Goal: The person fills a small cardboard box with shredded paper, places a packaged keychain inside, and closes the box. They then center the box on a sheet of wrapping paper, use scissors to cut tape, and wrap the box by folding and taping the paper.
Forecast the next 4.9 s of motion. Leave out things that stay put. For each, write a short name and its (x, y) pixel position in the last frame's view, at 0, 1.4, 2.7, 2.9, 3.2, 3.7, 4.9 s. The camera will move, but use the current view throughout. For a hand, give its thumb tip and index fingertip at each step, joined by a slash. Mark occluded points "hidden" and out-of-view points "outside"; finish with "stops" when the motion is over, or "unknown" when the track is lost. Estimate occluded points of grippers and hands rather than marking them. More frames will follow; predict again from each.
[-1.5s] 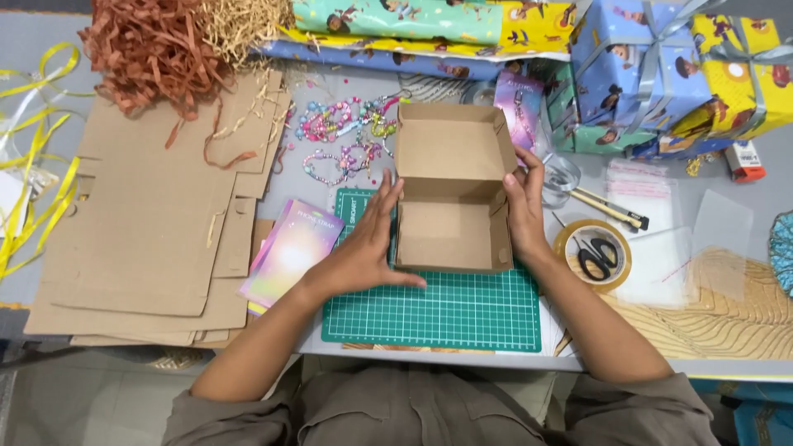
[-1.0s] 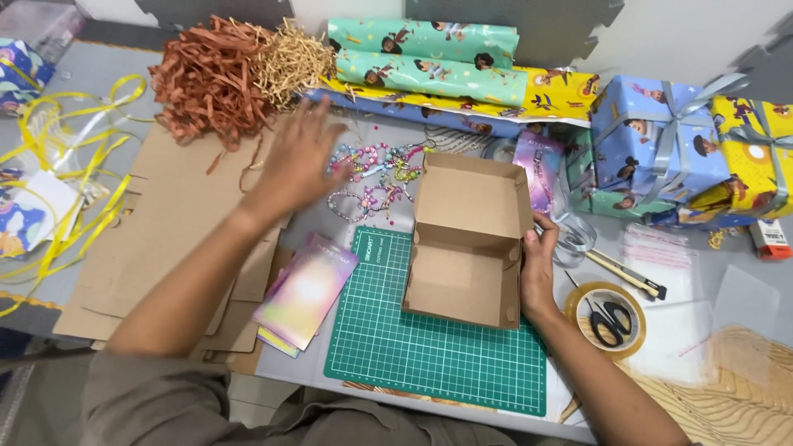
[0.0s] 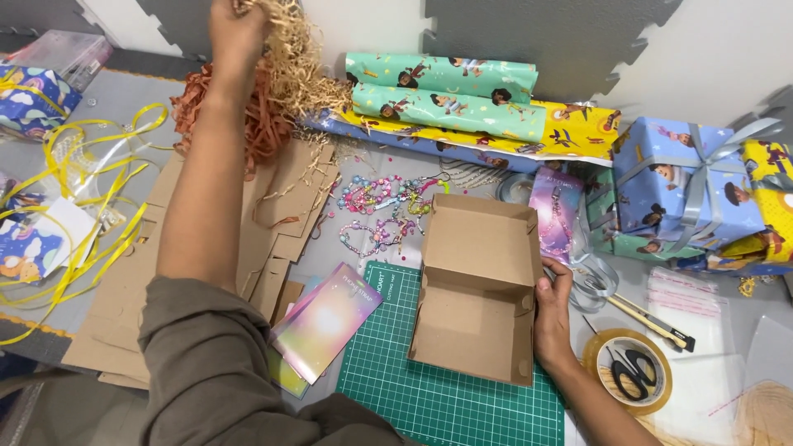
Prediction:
small brown cardboard box: (478, 290) (468, 299) (462, 298) (462, 301) (463, 299) (456, 298) (465, 316)
bunch of tan shredded paper: (287, 50) (296, 24) (300, 12) (290, 0) (314, 16) (504, 352) (479, 379)
left hand: (265, 21)/outside (312, 51)/outside outside (349, 2)/outside (358, 55)/(387, 58) (454, 363)/(494, 305) (453, 385)/(451, 370)
right hand: (544, 282)/(542, 263) (537, 288)/(534, 269) (532, 285)/(525, 267) (533, 287)/(526, 269) (534, 286)/(525, 268) (524, 290)/(519, 269) (480, 377)/(486, 363)

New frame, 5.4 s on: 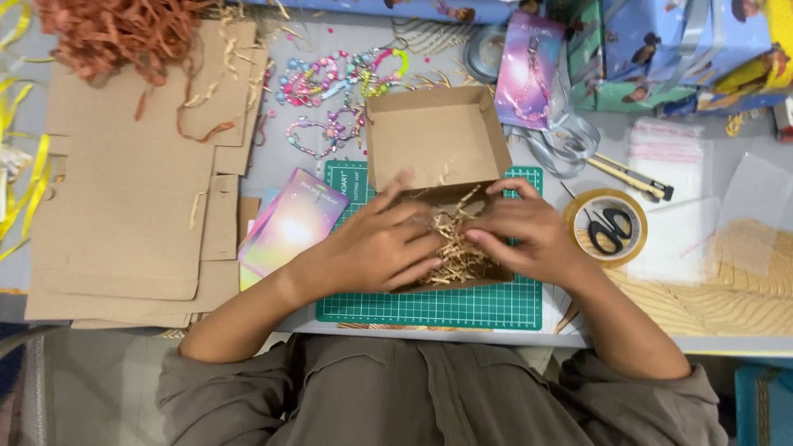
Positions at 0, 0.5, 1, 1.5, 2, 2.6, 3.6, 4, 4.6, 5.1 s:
small brown cardboard box: (440, 190) (446, 192) (445, 189) (442, 187) (439, 165) (443, 165) (442, 163) (444, 162) (444, 163) (438, 174)
bunch of tan shredded paper: (456, 245) (450, 242) (458, 254) (447, 242) (434, 224) (430, 219) (440, 231) (442, 215) (452, 213) (434, 226)
left hand: (441, 261)/(442, 247) (444, 308)/(437, 276) (436, 271)/(441, 252) (417, 238)/(411, 230) (422, 208)/(418, 197) (380, 159)/(385, 141) (437, 267)/(429, 233) (418, 218)/(437, 176) (436, 245)/(453, 187) (436, 245)/(446, 180)
right hand: (469, 235)/(464, 234) (469, 236)/(454, 221) (475, 245)/(462, 236) (485, 250)/(493, 249) (451, 232)/(446, 227) (453, 212)/(454, 207) (459, 231)/(459, 231) (473, 209)/(454, 183) (479, 189)/(478, 164) (450, 219)/(443, 201)

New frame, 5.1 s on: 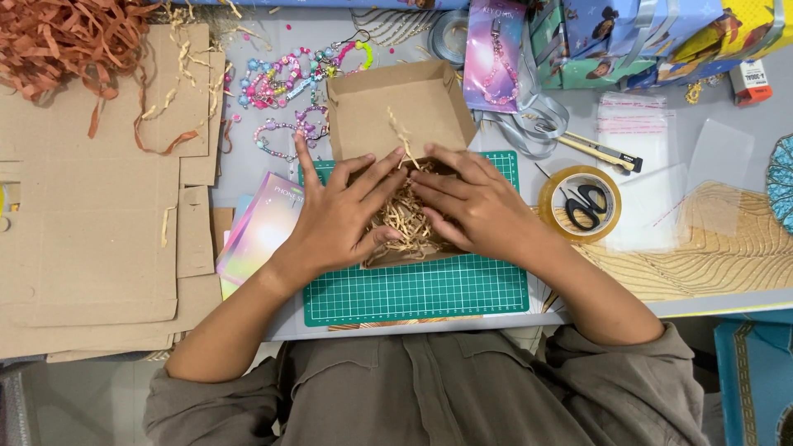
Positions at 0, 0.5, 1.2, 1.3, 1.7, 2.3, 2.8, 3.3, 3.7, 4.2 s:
small brown cardboard box: (404, 164) (406, 161) (402, 164) (400, 163) (397, 162) (397, 156) (394, 161) (395, 158) (408, 154) (414, 183)
bunch of tan shredded paper: (405, 217) (416, 218) (408, 219) (411, 218) (415, 210) (412, 202) (413, 210) (417, 211) (433, 210) (400, 257)
left hand: (408, 236)/(413, 169) (409, 255)/(384, 226) (414, 262)/(390, 215) (413, 261)/(390, 211) (407, 263)/(382, 228) (408, 271)/(389, 231) (411, 272)/(397, 223) (414, 273)/(396, 226) (409, 260)/(406, 209) (361, 158)/(331, 118)
right hand: (421, 208)/(413, 191) (423, 218)/(434, 217) (427, 218)/(430, 213) (434, 207)/(430, 203) (454, 213)/(448, 213) (427, 251)/(423, 234) (437, 221)/(431, 208) (433, 233)/(434, 229) (511, 122)/(497, 114) (497, 118)/(487, 96)

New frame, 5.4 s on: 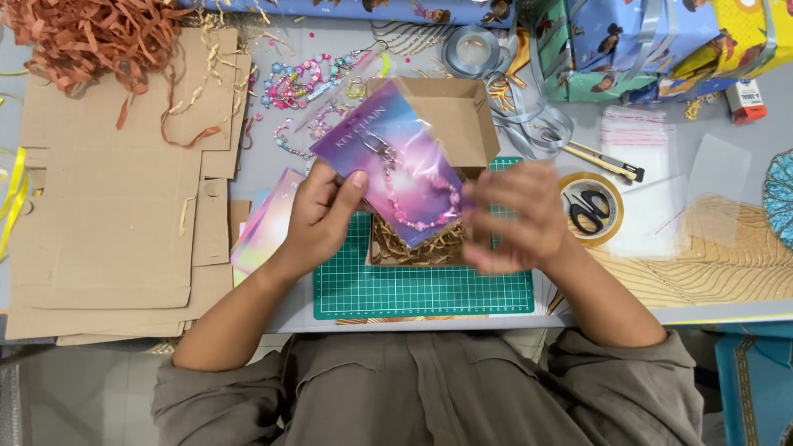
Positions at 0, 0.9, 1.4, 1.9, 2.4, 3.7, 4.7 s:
packaged keychain on purple card: (394, 165) (423, 155) (440, 161) (426, 155) (428, 148) (433, 161) (441, 153)
left hand: (351, 180)/(364, 169) (394, 98)/(371, 55) (419, 117)/(406, 69) (419, 119)/(422, 90) (413, 113)/(413, 104) (390, 104)/(403, 73) (418, 126)/(406, 119)
right hand: (462, 240)/(460, 215) (466, 125)/(466, 114) (471, 119)/(471, 99) (478, 115)/(479, 111) (488, 114)/(510, 54) (496, 112)/(480, 104) (491, 115)/(488, 112)

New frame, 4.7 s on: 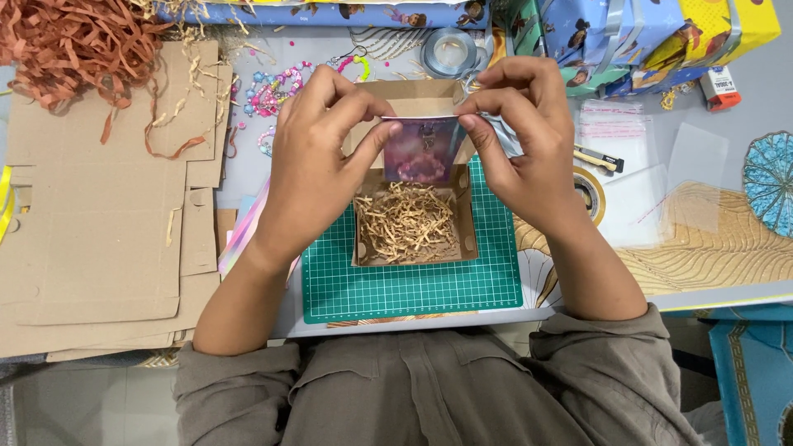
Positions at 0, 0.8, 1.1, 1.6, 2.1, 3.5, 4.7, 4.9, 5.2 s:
small brown cardboard box: (415, 177) (415, 177) (415, 177) (415, 177) (416, 158) (425, 157) (421, 184) (425, 184) (422, 166)
packaged keychain on purple card: (421, 149) (427, 178) (429, 168) (434, 199) (418, 212) (411, 195) stops
left hand: (398, 124)/(387, 118) (422, 167)/(413, 151) (411, 160)/(396, 158) (382, 196)/(380, 197) (380, 201)/(387, 190) (348, 164)/(341, 135) (356, 168)/(359, 141) (352, 164)/(359, 137) (340, 157)/(343, 127)
right hand: (468, 110)/(465, 108) (453, 129)/(451, 139) (444, 140)/(448, 133) (414, 169)/(406, 163) (396, 190)/(399, 194) (486, 117)/(491, 84) (478, 184)/(476, 150) (488, 176)/(491, 137) (497, 176)/(496, 140)

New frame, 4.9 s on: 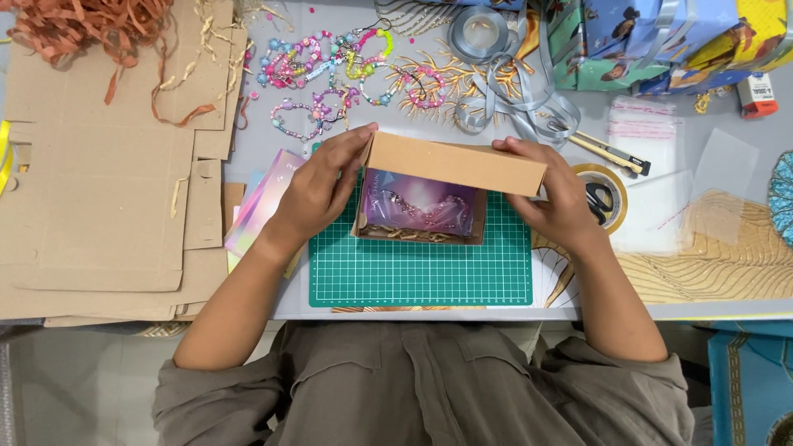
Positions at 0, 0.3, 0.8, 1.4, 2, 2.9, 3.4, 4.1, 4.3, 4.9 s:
small brown cardboard box: (436, 186) (433, 165) (424, 191) (425, 200) (425, 196) (432, 177) (435, 181) (425, 173) stops
left hand: (360, 159)/(370, 131) (348, 149)/(353, 118) (364, 175)/(375, 156) (362, 218)/(390, 179) (349, 217)/(372, 173) (402, 248)/(390, 200) (393, 214)/(366, 160) (365, 172)/(329, 130) (364, 160)/(333, 122) (385, 185)/(344, 110)
right hand: (502, 180)/(511, 140) (510, 180)/(514, 142) (494, 186)/(482, 176) (486, 196)/(476, 190) (488, 204)/(470, 188) (484, 239)/(480, 202) (482, 212)/(501, 153) (517, 150)/(513, 106) (478, 170)/(477, 129) (478, 185)/(484, 121)

